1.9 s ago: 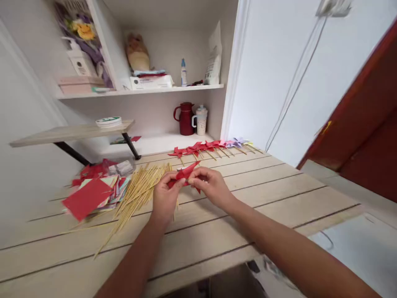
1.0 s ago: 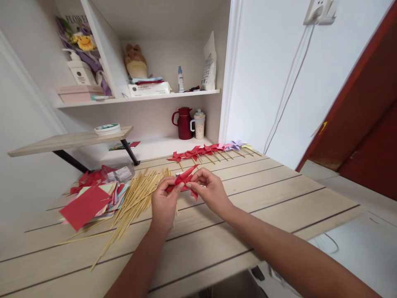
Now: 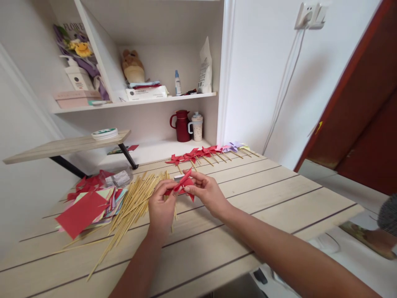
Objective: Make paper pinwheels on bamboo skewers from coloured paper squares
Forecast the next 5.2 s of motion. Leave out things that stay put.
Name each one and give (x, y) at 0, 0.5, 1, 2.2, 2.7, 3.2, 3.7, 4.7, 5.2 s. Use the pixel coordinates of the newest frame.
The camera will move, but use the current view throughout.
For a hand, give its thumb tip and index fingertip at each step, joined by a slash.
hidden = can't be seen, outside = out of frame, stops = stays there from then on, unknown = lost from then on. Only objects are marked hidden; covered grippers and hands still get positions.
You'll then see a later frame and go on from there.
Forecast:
red paper pinwheel: (185, 184) (185, 183) (186, 183) (188, 187) (190, 190) (189, 189) (188, 186) (194, 192) (191, 185)
left hand: (179, 187)/(179, 188) (180, 186)/(180, 187) (179, 188)/(180, 191) (175, 192)/(183, 189) (175, 192)/(184, 191) (177, 190)/(184, 190) stops
right hand: (183, 189)/(181, 177) (183, 186)/(187, 190) (183, 186)/(186, 189) (186, 187)/(187, 178) (188, 189)/(189, 191) (186, 187)/(188, 190) (186, 188)/(190, 176) (188, 191)/(192, 189) (189, 186)/(189, 188)

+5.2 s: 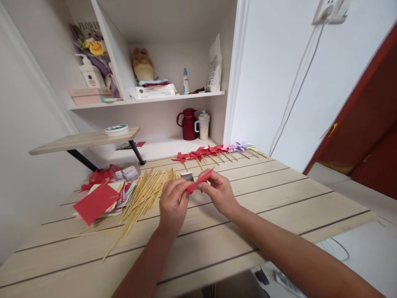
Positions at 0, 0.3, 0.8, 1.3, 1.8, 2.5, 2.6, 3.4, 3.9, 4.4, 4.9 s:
red paper pinwheel: (198, 181) (198, 184) (200, 186) (201, 184) (204, 178) (202, 179) (202, 180) (204, 179) (203, 179) (202, 183) (208, 186)
left hand: (188, 187)/(194, 184) (184, 188)/(194, 185) (186, 188)/(195, 186) (196, 193)/(196, 181) (146, 180)/(150, 177) (149, 187)/(152, 189) (148, 188)/(149, 187) (148, 192)/(148, 195) (148, 182)/(152, 186) (168, 180)/(173, 175) (181, 184)/(184, 179)
right hand: (196, 182)/(196, 184) (195, 184)/(195, 186) (198, 184)/(196, 188) (200, 181)/(199, 185) (205, 177)/(205, 180) (203, 178)/(203, 180) (203, 177)/(203, 181) (204, 177)/(204, 179) (205, 176)/(205, 180) (202, 180)/(203, 184) (210, 180)/(210, 184)

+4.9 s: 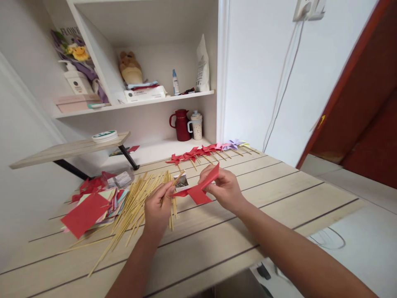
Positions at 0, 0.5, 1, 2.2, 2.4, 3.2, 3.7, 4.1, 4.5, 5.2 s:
bamboo skewer: (174, 183) (180, 187) (184, 189) stops
left hand: (172, 188)/(176, 183) (174, 193)/(182, 185) (177, 194)/(186, 186) (177, 193)/(187, 186) stops

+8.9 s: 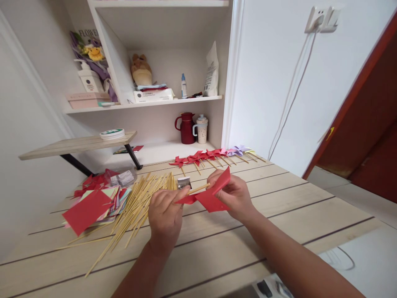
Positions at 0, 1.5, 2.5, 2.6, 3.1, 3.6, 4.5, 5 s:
right hand: (208, 189)/(210, 193) (208, 193)/(211, 194) (210, 193)/(211, 191) (210, 192)/(212, 191) (212, 185)/(214, 185) (213, 185)/(214, 184) (213, 187)/(216, 171) (214, 187)/(216, 182)

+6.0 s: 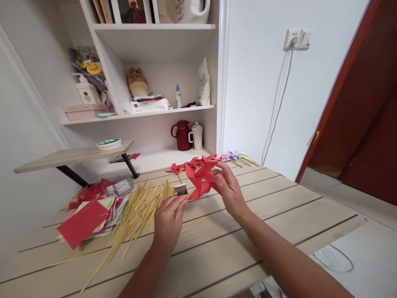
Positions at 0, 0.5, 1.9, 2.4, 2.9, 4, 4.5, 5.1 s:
red paper pinwheel: (203, 180) (187, 170) (201, 163) (189, 160) (190, 162) (174, 176) (174, 177) (190, 159)
bamboo skewer: (189, 195) (179, 189) (196, 189) (186, 187) (187, 188) (185, 203) (184, 202) (194, 185)
left hand: (184, 200)/(189, 197) (176, 196)/(178, 191) (186, 200)/(190, 194) (188, 201)/(189, 214) (185, 204)/(187, 216) (162, 193)/(160, 184) (164, 192)/(164, 190) (156, 193)/(154, 185)
right hand: (215, 174)/(208, 165) (210, 170)/(205, 172) (195, 181)/(196, 187) (184, 194)/(186, 205) (182, 198)/(185, 205) (183, 211)/(192, 216) (183, 212)/(191, 217) (190, 191)/(196, 199)

